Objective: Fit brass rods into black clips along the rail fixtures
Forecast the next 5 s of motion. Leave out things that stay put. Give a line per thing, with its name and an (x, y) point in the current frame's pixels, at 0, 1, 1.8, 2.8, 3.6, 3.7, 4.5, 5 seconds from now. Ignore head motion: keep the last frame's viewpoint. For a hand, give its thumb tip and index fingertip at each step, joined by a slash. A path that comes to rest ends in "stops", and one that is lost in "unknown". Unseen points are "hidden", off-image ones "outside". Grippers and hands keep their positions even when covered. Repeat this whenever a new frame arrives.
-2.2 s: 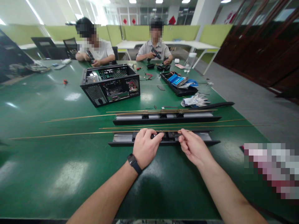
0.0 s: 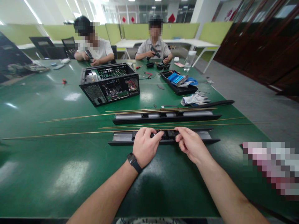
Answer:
long thin brass rod: (107, 132) (116, 130) (113, 131) (118, 131) (122, 131) (123, 131) (131, 131) (134, 130)
right hand: (177, 127)/(175, 129) (179, 129)/(180, 130) (187, 126)/(186, 129) (191, 125)/(189, 128) (187, 126)/(186, 129) (186, 126)/(185, 129) (190, 127)/(189, 129) (188, 127)/(186, 129)

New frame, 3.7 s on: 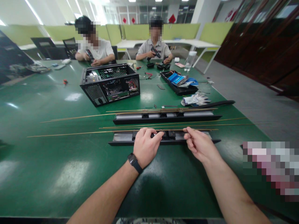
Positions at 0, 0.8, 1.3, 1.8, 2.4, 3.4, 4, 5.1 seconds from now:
long thin brass rod: (123, 131) (132, 131) (134, 130) (138, 130) (139, 130) (143, 130) (145, 130) (151, 130)

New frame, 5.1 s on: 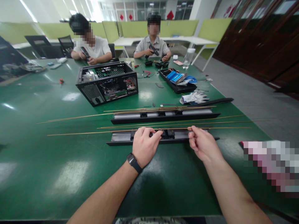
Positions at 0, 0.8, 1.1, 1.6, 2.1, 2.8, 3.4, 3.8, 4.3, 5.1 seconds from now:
long thin brass rod: (149, 129) (153, 129) (155, 129) (158, 129) (162, 129) (168, 129) (170, 129) (173, 129) (175, 129) (168, 129)

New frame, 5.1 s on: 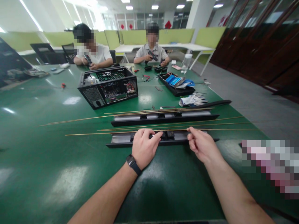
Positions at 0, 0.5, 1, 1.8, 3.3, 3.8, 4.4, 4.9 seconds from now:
long thin brass rod: (168, 130) (171, 130) (173, 130) (173, 131) (180, 130) stops

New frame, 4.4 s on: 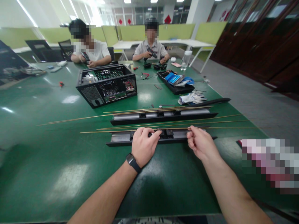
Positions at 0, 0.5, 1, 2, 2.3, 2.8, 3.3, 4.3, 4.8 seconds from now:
left hand: (157, 138)/(160, 132) (158, 137)/(161, 132) (157, 137)/(160, 132) (157, 137)/(160, 132) (157, 137)/(160, 132) (157, 138)/(159, 132) (156, 136)/(152, 128) (159, 137)/(155, 127) (159, 137)/(155, 127)

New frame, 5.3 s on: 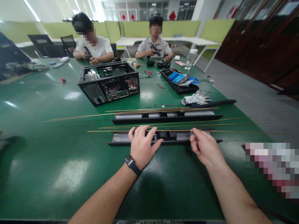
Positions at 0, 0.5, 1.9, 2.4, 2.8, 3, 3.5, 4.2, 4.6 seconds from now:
left hand: (161, 139)/(157, 128) (160, 141)/(157, 132) (161, 145)/(159, 135) (162, 146)/(158, 133) (161, 145)/(159, 135) (161, 145)/(159, 135) (161, 146)/(158, 136) (161, 147)/(159, 136) (160, 146)/(160, 137)

